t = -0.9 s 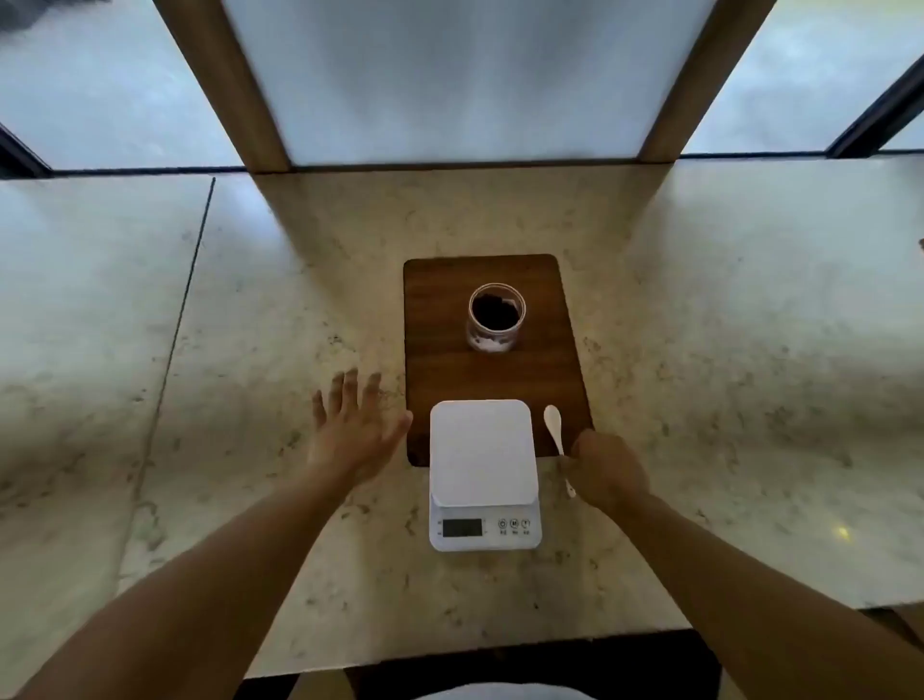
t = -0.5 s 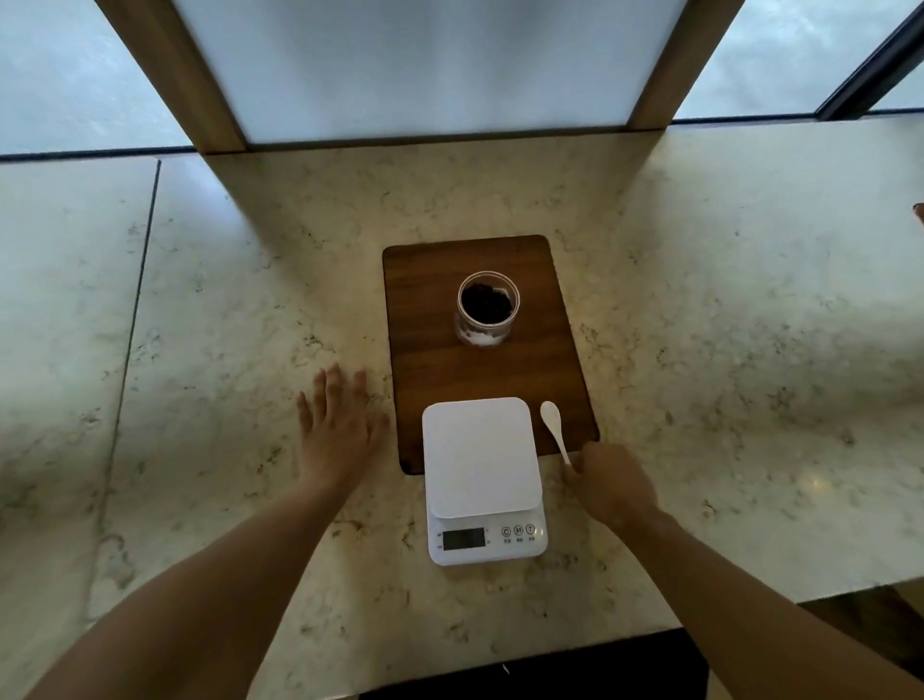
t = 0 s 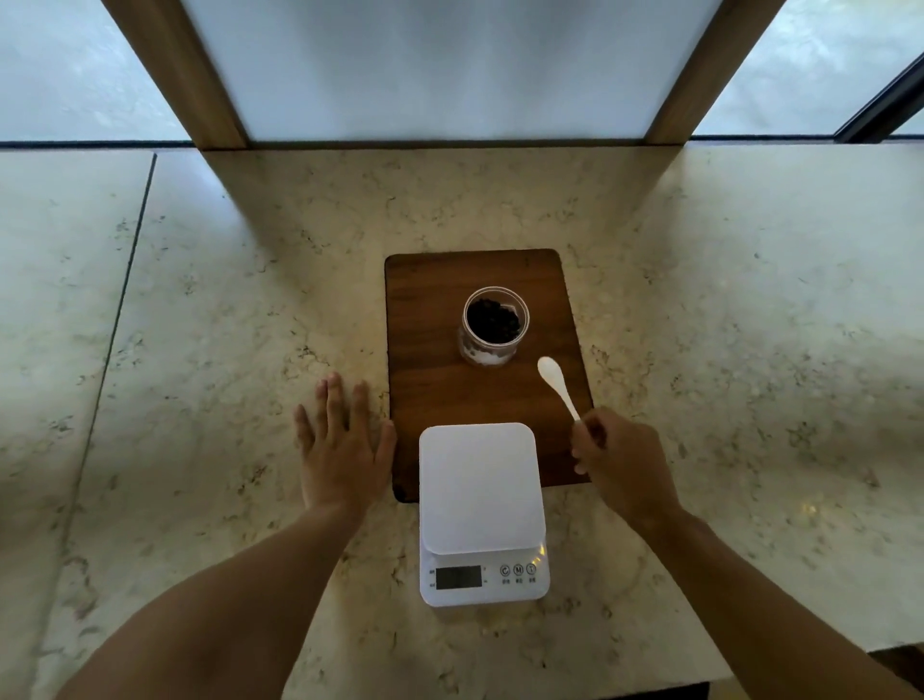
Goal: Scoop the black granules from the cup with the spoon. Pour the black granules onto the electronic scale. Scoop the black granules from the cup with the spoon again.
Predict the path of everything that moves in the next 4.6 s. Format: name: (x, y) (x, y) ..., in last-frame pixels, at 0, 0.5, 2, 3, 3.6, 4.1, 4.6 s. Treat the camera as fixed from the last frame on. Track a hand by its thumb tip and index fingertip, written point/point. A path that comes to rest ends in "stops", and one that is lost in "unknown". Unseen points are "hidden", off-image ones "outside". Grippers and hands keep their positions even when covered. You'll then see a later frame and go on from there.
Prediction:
white plastic spoon: (562, 390) (522, 320) (512, 327) (509, 461) (507, 451) (523, 318) (509, 324)
spoonful of black granules: hidden hidden (488, 322) (481, 457) (479, 482) stops
right hand: (574, 421)/(572, 437) (539, 326)/(549, 338) (542, 320)/(536, 343) (542, 453)/(540, 475) (550, 453)/(542, 458) (545, 325)/(548, 339) (527, 312)/(531, 330)

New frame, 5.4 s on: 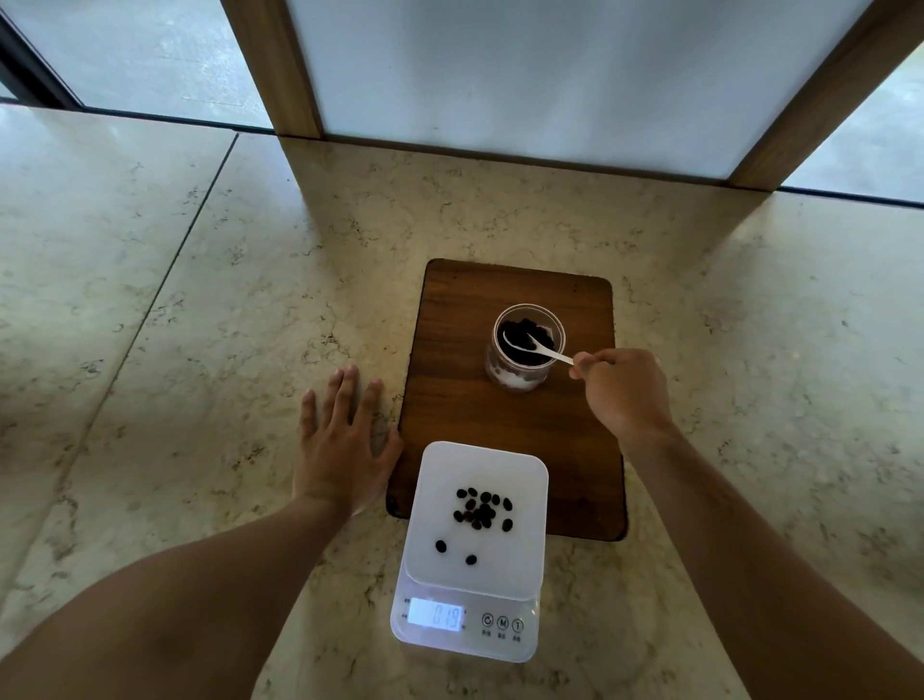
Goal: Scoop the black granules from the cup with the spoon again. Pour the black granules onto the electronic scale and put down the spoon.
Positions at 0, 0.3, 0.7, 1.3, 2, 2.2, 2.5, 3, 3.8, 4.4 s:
white plastic spoon: (546, 351) (552, 350) (551, 413) (520, 502) (513, 494) (520, 491) (558, 464) (585, 481) (581, 497) (581, 497)
spoonful of black granules: (518, 338) (526, 335) (523, 398) (490, 494) hidden hidden hidden hidden hidden hidden
right hand: (580, 352)/(568, 374) (589, 353)/(575, 373) (594, 414)/(584, 443) (562, 504)/(555, 521) (555, 513)/(549, 512) (560, 511)/(554, 511) (587, 502)/(580, 510) (605, 517)/(608, 523) (586, 538)/(587, 542) (574, 523)/(598, 516)

